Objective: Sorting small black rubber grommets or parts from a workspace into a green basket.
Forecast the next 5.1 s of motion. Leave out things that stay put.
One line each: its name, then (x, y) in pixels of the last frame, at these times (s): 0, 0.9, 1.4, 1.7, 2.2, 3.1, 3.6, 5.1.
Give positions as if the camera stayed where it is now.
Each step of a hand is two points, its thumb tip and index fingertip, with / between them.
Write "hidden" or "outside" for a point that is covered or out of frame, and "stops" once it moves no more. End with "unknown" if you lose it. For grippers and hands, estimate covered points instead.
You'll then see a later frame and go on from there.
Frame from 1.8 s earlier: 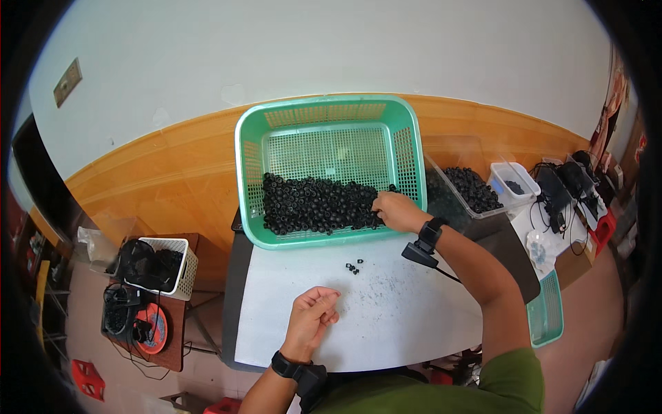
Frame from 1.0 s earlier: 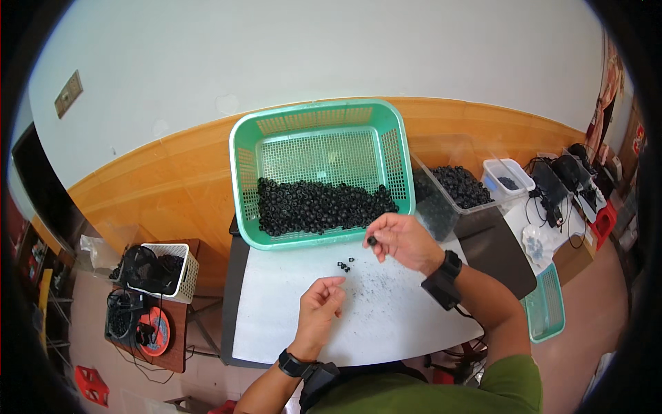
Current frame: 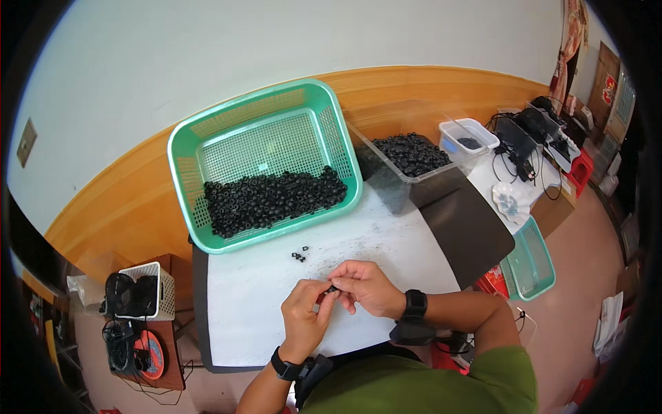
round black rubber grommet: (332, 289) (328, 289) (327, 290) (322, 288) (307, 289) (313, 291) (315, 290) (328, 296)
small black square insert: (302, 259) (302, 259) (302, 259) (302, 259) (304, 267) (309, 285) hidden hidden
left hand: (334, 294)/(331, 286) (329, 294)/(328, 286) (330, 295)/(328, 287) (327, 293)/(325, 286) (310, 294)/(309, 285) (316, 296)/(311, 287) (319, 294)/(316, 288) (327, 300)/(327, 293)
right hand: (337, 281)/(331, 282) (360, 265)/(360, 262) (340, 289)/(334, 284) (334, 291)/(329, 286) (310, 266)/(310, 259) (313, 281)/(314, 283) (317, 285)/(322, 283) (335, 300)/(335, 292)

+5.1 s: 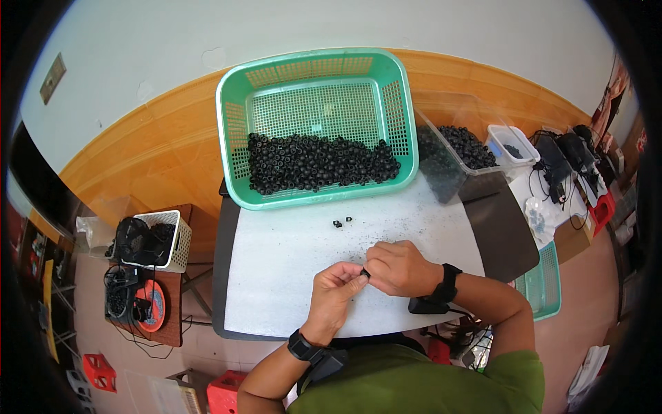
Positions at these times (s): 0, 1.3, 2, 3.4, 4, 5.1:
right hand: (372, 278)/(376, 270) (390, 180)/(392, 175) (364, 174)/(368, 171) (416, 228)/(417, 224) (420, 210)/(420, 209) (365, 273)/(362, 269)

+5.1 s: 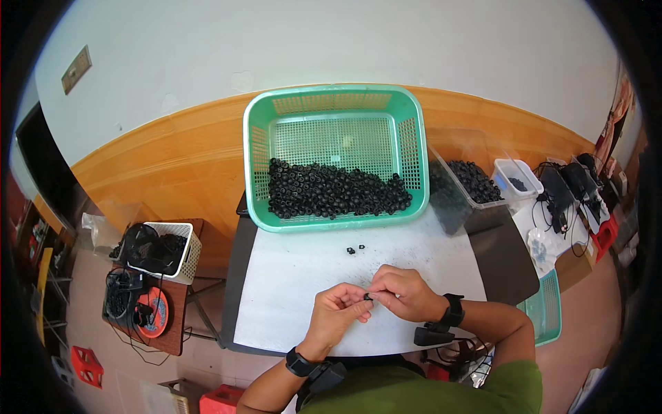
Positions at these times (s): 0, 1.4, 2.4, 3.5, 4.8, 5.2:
round black rubber grommet: (367, 297) (354, 286) (357, 291) (379, 309) hidden hidden
round black rubber grommet: hidden (366, 253) (376, 246) stops
small black square insert: (361, 246) (361, 246) (358, 280) hidden hidden hidden
left hand: (370, 304)/(368, 295) (355, 290)/(353, 282) (357, 296)/(357, 288) (379, 314)/(378, 307) (343, 288)/(345, 287) (347, 287)/(349, 288)
right hand: (376, 296)/(374, 292) (375, 257)/(371, 248) (366, 281)/(362, 276) (393, 309)/(390, 303) (417, 239)/(418, 232) (386, 252)/(385, 250)

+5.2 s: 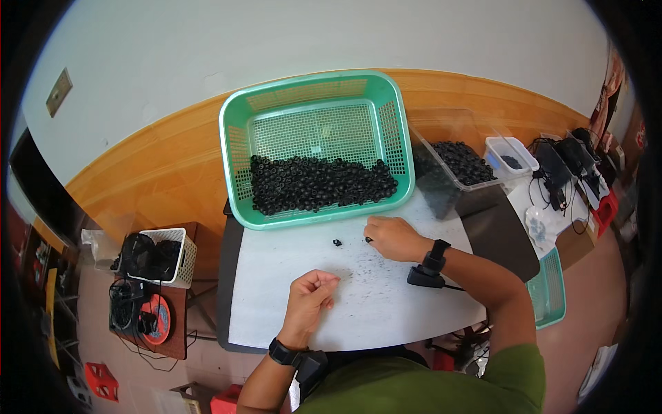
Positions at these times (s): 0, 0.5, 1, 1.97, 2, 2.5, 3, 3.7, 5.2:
round black rubber grommet: (368, 239) (367, 257) (364, 280) (377, 284) (378, 283) (353, 284) (352, 282) (344, 281) (339, 280)
left hand: (335, 280)/(338, 280) (333, 278)/(335, 278) (357, 282)/(363, 274) (375, 292)/(374, 271) (375, 292)/(374, 270) (352, 287)/(357, 279) (354, 287)/(355, 280) (351, 285)/(349, 278) (341, 284)/(342, 276)
right hand: (375, 241)/(374, 239) (365, 246)/(367, 241) (370, 286)/(366, 277) (383, 287)/(380, 282) (383, 287)/(379, 283) (409, 239)/(407, 238) (376, 260)/(374, 258) (356, 279)/(353, 277) (349, 247)/(349, 241)

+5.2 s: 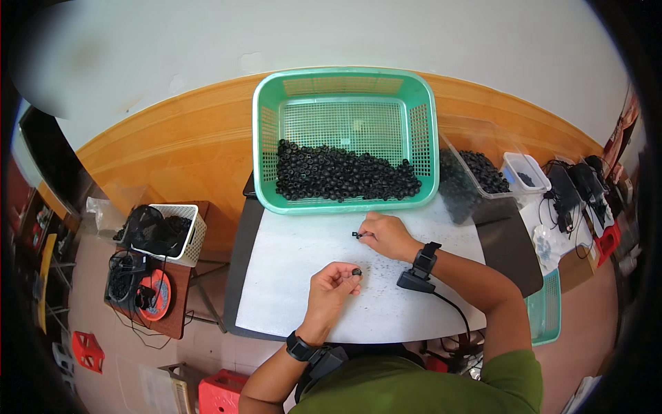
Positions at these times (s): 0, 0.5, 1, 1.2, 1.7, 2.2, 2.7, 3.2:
round black rubber grommet: (357, 272) (366, 276) (377, 283) (383, 284) (390, 288) (392, 289) (389, 286) hidden
small black square insert: (358, 236) (377, 267) (385, 280) (390, 277) hidden hidden hidden hidden
left hand: (358, 276)/(359, 269) (369, 281)/(368, 275) (380, 288)/(380, 280) (383, 290)/(385, 278) (391, 294)/(389, 287) (389, 291)/(390, 288) (389, 288)/(389, 283) (370, 272)/(373, 271)
right hand: (366, 241)/(367, 235) (386, 268)/(384, 262) (392, 284)/(385, 279) (397, 278)/(391, 275) (398, 287)/(398, 282) (395, 300)/(395, 287) (396, 287)/(399, 281) (479, 199)/(490, 176)

